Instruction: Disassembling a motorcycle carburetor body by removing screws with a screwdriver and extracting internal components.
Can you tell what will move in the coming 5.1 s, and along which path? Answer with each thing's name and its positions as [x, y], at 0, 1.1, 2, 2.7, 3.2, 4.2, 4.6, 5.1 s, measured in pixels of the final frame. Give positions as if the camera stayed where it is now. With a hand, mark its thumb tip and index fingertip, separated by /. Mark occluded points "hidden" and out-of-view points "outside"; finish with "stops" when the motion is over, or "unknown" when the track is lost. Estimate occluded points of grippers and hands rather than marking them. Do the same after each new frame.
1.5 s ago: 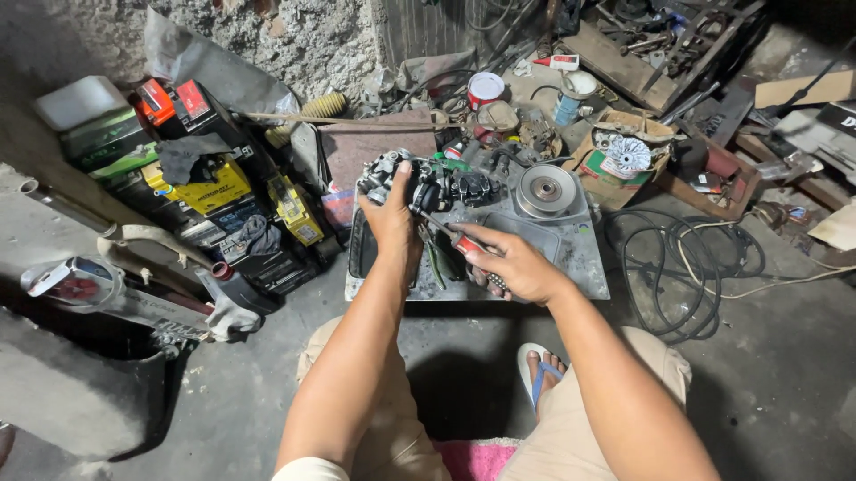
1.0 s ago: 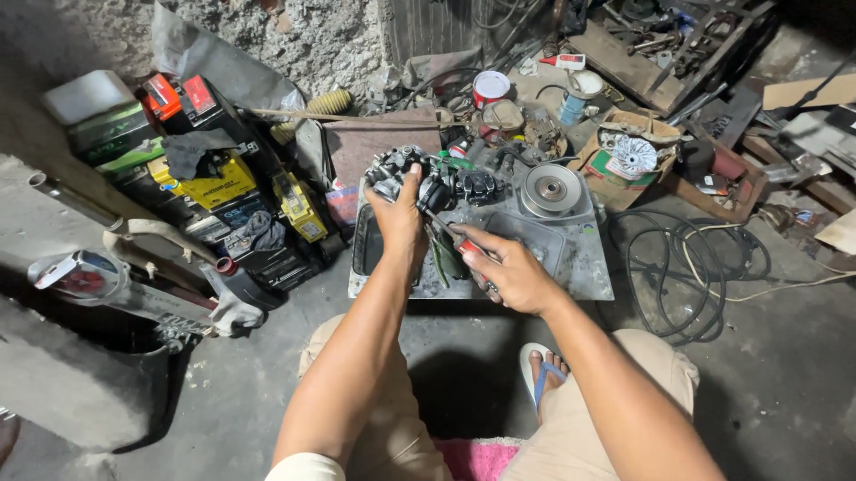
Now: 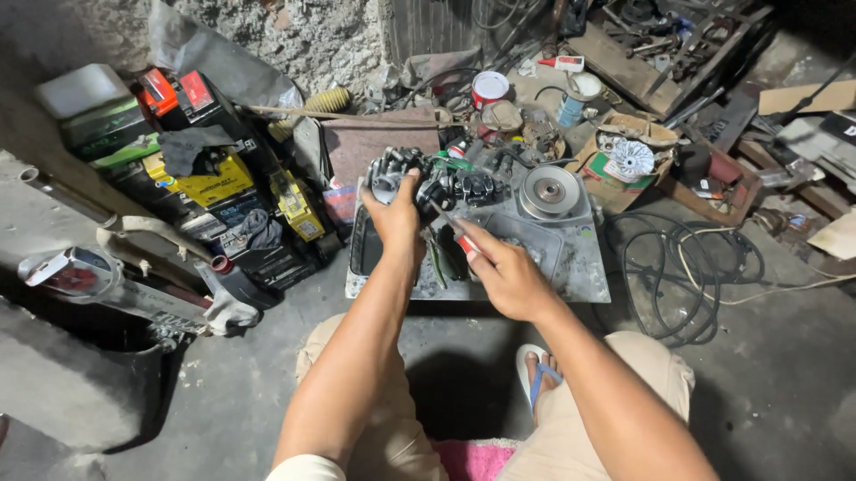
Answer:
metal carburetor body: [404, 179] [398, 177] [392, 179] [390, 185] [383, 188] [383, 186] [387, 182] [389, 183]
screwdriver with stars-and-stripes handle: [464, 242] [460, 227] [482, 222] [476, 223] [469, 219] [467, 207] [473, 202] [475, 203]
right hand: [472, 254]/[454, 220] [468, 252]/[455, 226] [499, 222]/[509, 212] [516, 213]/[499, 221] [500, 216]/[499, 213] [501, 200]/[496, 204] [500, 201]/[503, 195] [508, 193]/[507, 197]

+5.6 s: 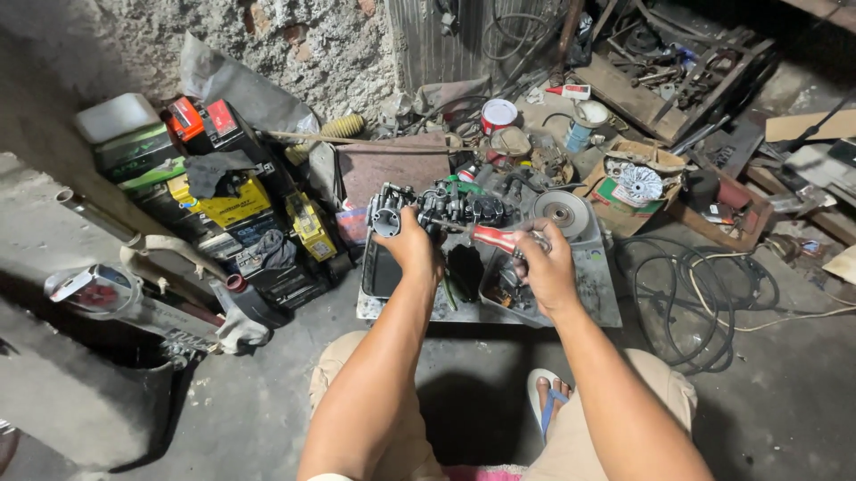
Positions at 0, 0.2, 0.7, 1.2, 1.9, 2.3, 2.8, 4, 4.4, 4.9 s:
left hand: [419, 214]/[387, 229] [417, 217]/[386, 230] [414, 214]/[380, 230] [425, 200]/[392, 217] [420, 200]/[388, 219] [418, 210]/[381, 230] [411, 218]/[374, 234] [414, 198]/[383, 217] [417, 199]/[386, 217] [419, 211]/[382, 226]
right hand: [515, 233]/[517, 231] [533, 227]/[519, 240] [502, 248]/[514, 235] [521, 225]/[514, 233] [512, 225]/[510, 221] [507, 241]/[511, 232] [517, 239]/[509, 236] [512, 220]/[509, 215] [502, 231]/[515, 217] [515, 233]/[508, 230]

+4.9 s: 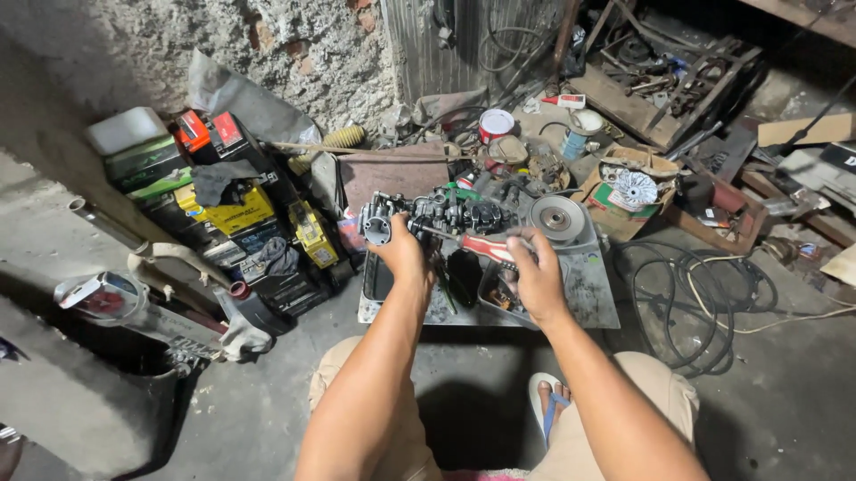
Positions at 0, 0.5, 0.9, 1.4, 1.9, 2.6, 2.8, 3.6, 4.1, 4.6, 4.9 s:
screwdriver with stars-and-stripes handle: [476, 244] [474, 244] [477, 239] [483, 231] [481, 225] [482, 233] [478, 237] [476, 239] [476, 233] stops
right hand: [512, 237]/[506, 234] [518, 238]/[503, 238] [509, 232]/[501, 230] [517, 221]/[515, 223] [504, 223]/[514, 211] [517, 225]/[514, 223] [514, 233]/[513, 228] [506, 237]/[512, 228] [521, 224]/[505, 230] [500, 231]/[507, 218] [503, 230]/[513, 215]

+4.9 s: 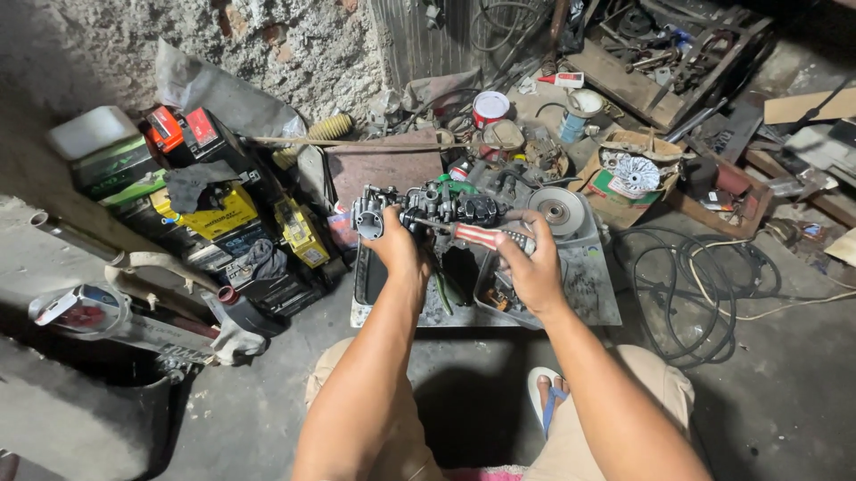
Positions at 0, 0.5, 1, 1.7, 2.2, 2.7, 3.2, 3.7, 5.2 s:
left hand: [406, 206]/[377, 223] [407, 226]/[370, 242] [410, 217]/[377, 234] [402, 203]/[376, 223] [402, 212]/[374, 231] [400, 223]/[368, 240] [407, 207]/[366, 228] [402, 201]/[374, 222] [402, 224]/[372, 240]
right hand: [498, 233]/[508, 216] [518, 237]/[497, 243] [495, 248]/[504, 226] [493, 231]/[501, 217] [507, 232]/[497, 237] [491, 253]/[501, 235] [502, 232]/[497, 227] [505, 223]/[501, 221] [497, 250]/[504, 231]

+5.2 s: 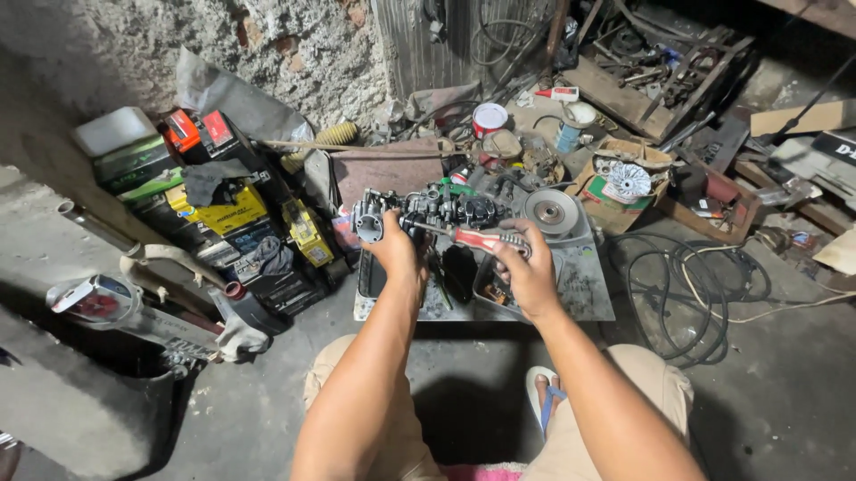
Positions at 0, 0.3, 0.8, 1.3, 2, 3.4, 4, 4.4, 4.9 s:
screwdriver with stars-and-stripes handle: [468, 238] [468, 235] [466, 234] [466, 226] [464, 221] [468, 239] stops
left hand: [405, 218]/[375, 235] [405, 216]/[374, 232] [412, 203]/[383, 219] [402, 202]/[376, 224] [401, 198]/[378, 219] [407, 212]/[375, 232] [407, 212]/[377, 231] [409, 203]/[376, 224] [412, 202]/[380, 224]
right hand: [494, 242]/[501, 226] [499, 237]/[504, 222] [509, 226]/[494, 232] [483, 234]/[502, 214] [486, 223]/[494, 211] [499, 236]/[496, 231] [488, 241]/[501, 221] [489, 240]/[503, 222] [510, 225]/[493, 229]

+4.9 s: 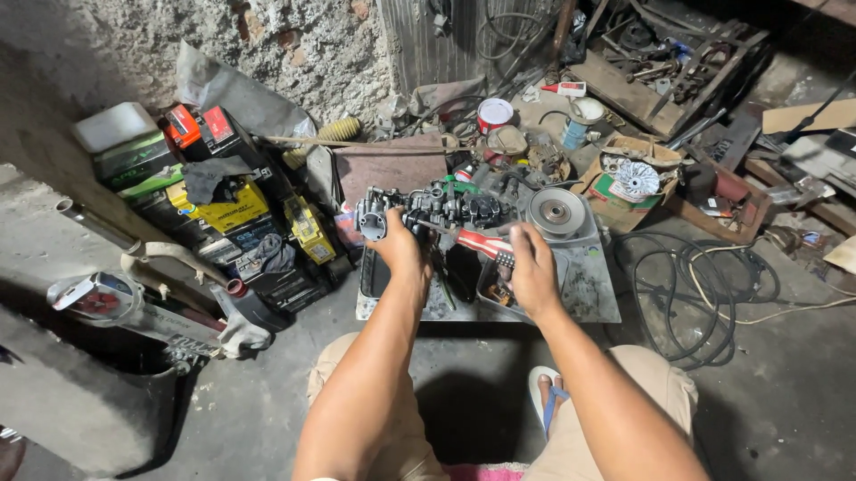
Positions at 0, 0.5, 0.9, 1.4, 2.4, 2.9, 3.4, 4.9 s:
metal carburetor body: [387, 216] [384, 216] [384, 216] [384, 217] [386, 216] [382, 216] [385, 218] [437, 219]
screwdriver with stars-and-stripes handle: [472, 240] [471, 236] [470, 236] [470, 239] [473, 237] [468, 238] [471, 238] [489, 234]
left hand: [416, 202]/[384, 223] [412, 209]/[383, 224] [412, 218]/[385, 230] [413, 202]/[372, 228] [414, 213]/[383, 232] [408, 205]/[380, 225] [406, 208]/[380, 226] [461, 222]/[431, 231]
right hand: [517, 226]/[499, 229] [490, 244]/[507, 224] [493, 243]/[508, 225] [510, 229]/[501, 239] [515, 228]/[504, 232] [496, 243]/[507, 228] [499, 233]/[500, 229] [459, 237]/[473, 233]

